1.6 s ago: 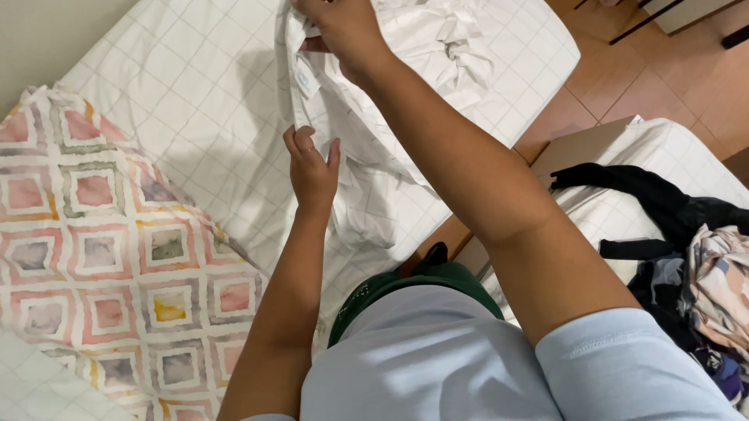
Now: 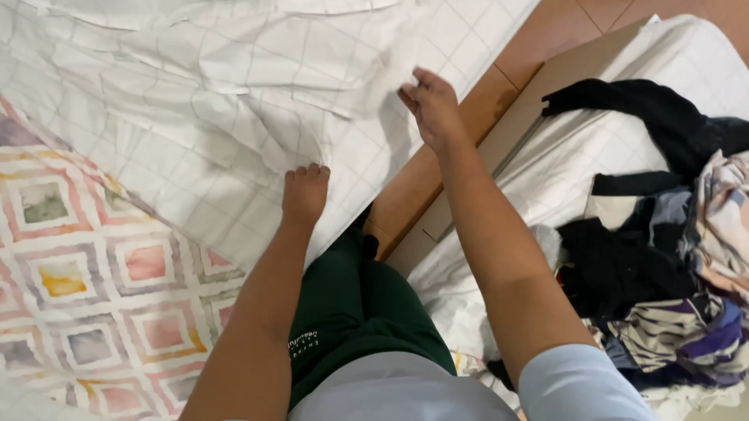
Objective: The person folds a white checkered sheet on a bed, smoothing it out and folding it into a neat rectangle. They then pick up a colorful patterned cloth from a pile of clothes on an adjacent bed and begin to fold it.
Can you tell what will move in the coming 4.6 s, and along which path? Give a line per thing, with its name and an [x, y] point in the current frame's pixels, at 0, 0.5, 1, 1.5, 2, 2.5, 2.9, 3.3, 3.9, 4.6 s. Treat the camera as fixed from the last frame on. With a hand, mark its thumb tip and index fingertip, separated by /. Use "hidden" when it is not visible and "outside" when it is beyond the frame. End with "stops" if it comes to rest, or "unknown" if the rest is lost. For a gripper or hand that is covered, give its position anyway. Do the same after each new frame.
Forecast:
white checkered sheet: [263, 82] [258, 92] [296, 114] [323, 125] [332, 130] [334, 130] [329, 108] [333, 102] [316, 97] [297, 93]
left hand: [319, 184]/[323, 174] [302, 226]/[308, 210] [301, 200]/[305, 185] [366, 269]/[376, 229] [300, 133]/[302, 133] [248, 50]/[243, 47] [248, 72]/[256, 84] [248, 37]/[254, 51] [265, 73]/[247, 88] [107, 30]/[103, 38]

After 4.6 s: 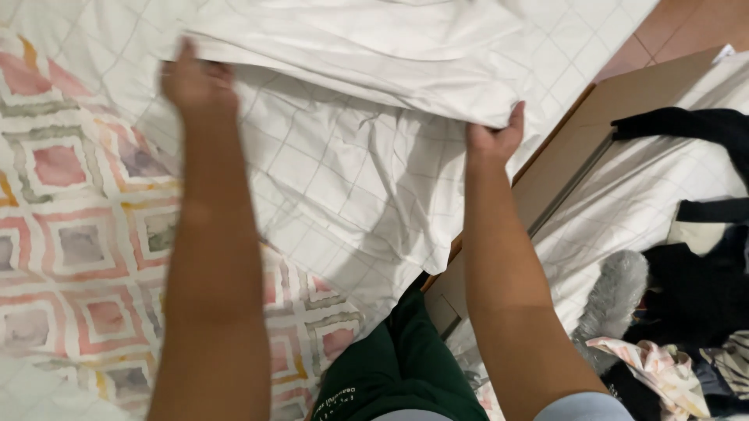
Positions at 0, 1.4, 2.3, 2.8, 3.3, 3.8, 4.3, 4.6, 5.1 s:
white checkered sheet: [351, 99] [358, 108] [378, 77] [446, 115] [434, 124] [428, 151] [453, 113] [415, 116] [410, 139]
left hand: [190, 39]/[184, 46] [283, 184]/[268, 184] [429, 52]/[418, 28] [459, 8]/[458, 5] [684, 128]/[702, 121] [559, 203]/[559, 194] [470, 146]/[470, 113] [375, 105]/[359, 94] [323, 111]/[314, 107]
right hand: [526, 101]/[506, 83] [436, 285]/[434, 286] [514, 52]/[518, 40] [734, 169]/[727, 161] [629, 156]/[707, 107] [668, 196]/[674, 194] [684, 84]/[681, 83] [550, 67]/[576, 27] [559, 124]/[561, 96]

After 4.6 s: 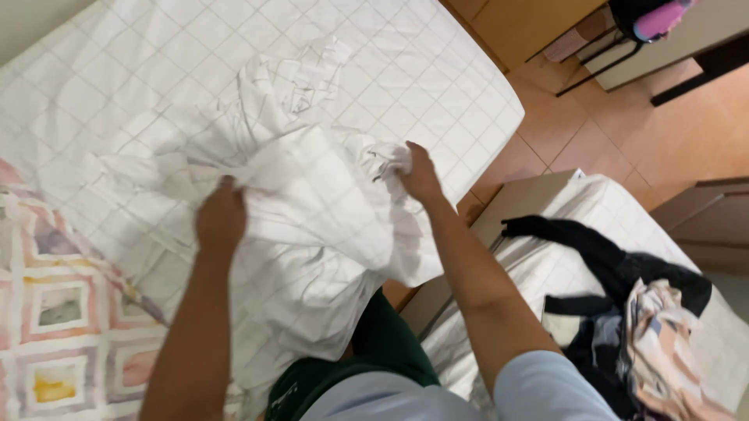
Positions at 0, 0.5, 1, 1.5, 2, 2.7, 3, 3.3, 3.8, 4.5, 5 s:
white checkered sheet: [298, 199] [300, 218] [283, 221] [306, 232] [320, 237] [312, 214] [297, 209] [294, 194] [285, 171] [288, 172] [293, 187]
left hand: [246, 190]/[235, 182] [194, 194]/[188, 191] [227, 172]/[227, 168] [278, 137]/[276, 131] [312, 133]/[308, 126] [240, 162]/[212, 133] [262, 257]/[220, 252] [281, 275]/[273, 271] [268, 267]/[265, 262] [186, 195]/[180, 148] [136, 148]/[134, 150]
right hand: [395, 166]/[407, 140] [425, 208]/[425, 186] [346, 151]/[368, 130] [382, 179]/[398, 169] [349, 147]/[351, 144] [415, 114]/[429, 90] [408, 230]/[416, 208] [320, 262]/[327, 238] [289, 274]/[288, 251] [278, 288]/[273, 260] [248, 291]/[233, 249]

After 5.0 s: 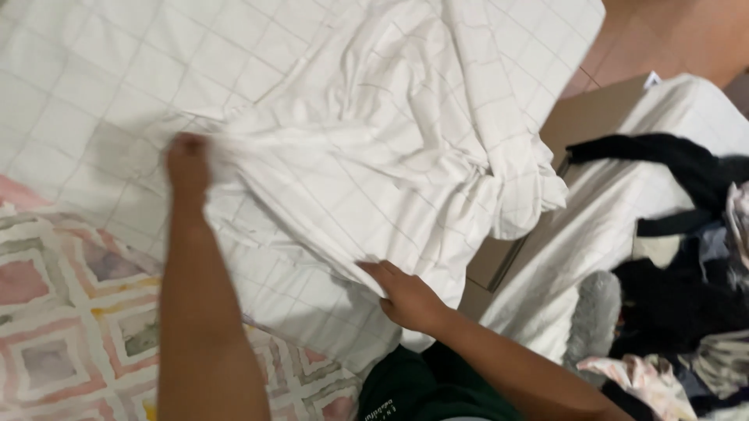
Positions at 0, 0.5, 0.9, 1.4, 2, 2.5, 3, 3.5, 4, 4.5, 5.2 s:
white checkered sheet: [374, 158] [359, 159] [344, 158] [391, 186] [389, 181] [392, 166] [458, 181] [441, 134] [473, 165] [395, 160] [390, 182]
left hand: [203, 140]/[201, 143] [171, 131]/[146, 101] [473, 286]/[465, 253] [444, 282]/[439, 277] [506, 246]/[503, 222] [456, 160]/[471, 152] [444, 38]/[452, 8] [551, 95]/[573, 75] [530, 39]/[546, 16] [461, 250]/[460, 218] [465, 287]/[456, 245]
right hand: [386, 304]/[357, 258] [353, 286]/[343, 252] [491, 241]/[522, 222] [636, 154]/[640, 163] [529, 192]/[538, 174] [526, 260]/[532, 231] [639, 207]/[644, 207] [649, 187]/[662, 181] [664, 182]/[688, 182] [465, 259]/[463, 238] [452, 306]/[438, 300]

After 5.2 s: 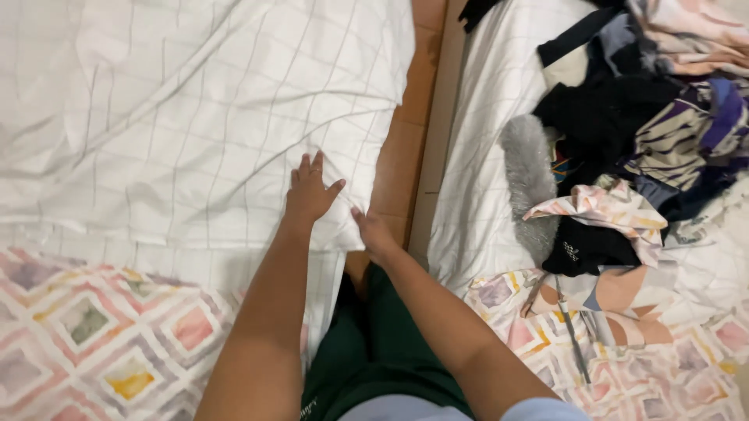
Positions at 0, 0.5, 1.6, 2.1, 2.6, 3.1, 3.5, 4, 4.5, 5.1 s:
white checkered sheet: [211, 117] [227, 90] [237, 83] [232, 77] [245, 76] [246, 72] [243, 68] [201, 23] [233, 77] [231, 62]
left hand: [345, 183]/[321, 150] [348, 186]/[333, 152] [357, 196]/[350, 155] [304, 137]/[289, 107] [243, 62]/[212, 38] [213, 26]/[145, 10] outside/[190, 34] outside [155, 62]/[107, 72] [212, 106]/[168, 100]
right hand: [353, 209]/[344, 212] [376, 228]/[375, 230] [405, 264]/[413, 262] [349, 161]/[349, 137] [303, 33]/outside outside outside outside outside [297, 49]/[283, 7]

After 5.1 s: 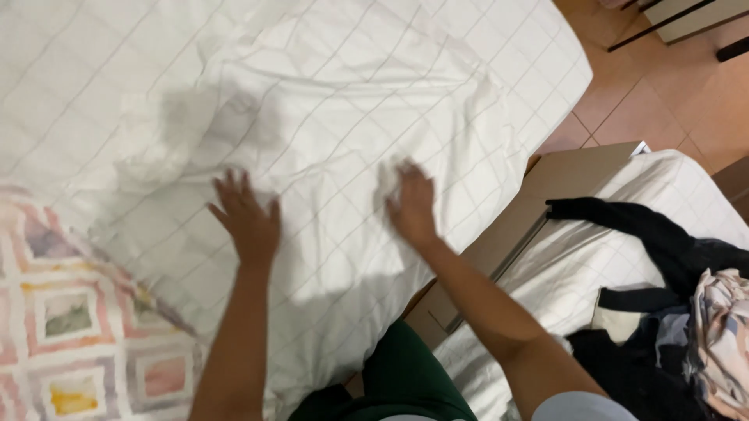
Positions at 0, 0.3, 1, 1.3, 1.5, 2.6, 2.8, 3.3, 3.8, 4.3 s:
white checkered sheet: [322, 175] [306, 172] [298, 222] [304, 222] [291, 224] [333, 245] [332, 247] [351, 248] [356, 301] [355, 210]
left hand: [278, 197]/[240, 172] [267, 243]/[231, 223] [311, 273]/[268, 263] [323, 276]/[263, 270] [372, 261]/[342, 232] [311, 281]/[269, 276] [317, 284]/[269, 303] [292, 278]/[281, 273] [122, 324]/[116, 282] [156, 234]/[107, 220]
right hand: [387, 199]/[401, 164] [297, 311]/[307, 262] [325, 322]/[324, 281] [361, 248]/[377, 208] [365, 213]/[375, 176] [431, 188]/[447, 145] [427, 205]/[445, 161] [439, 254]/[443, 203] [560, 167]/[539, 116] [580, 187]/[607, 144]

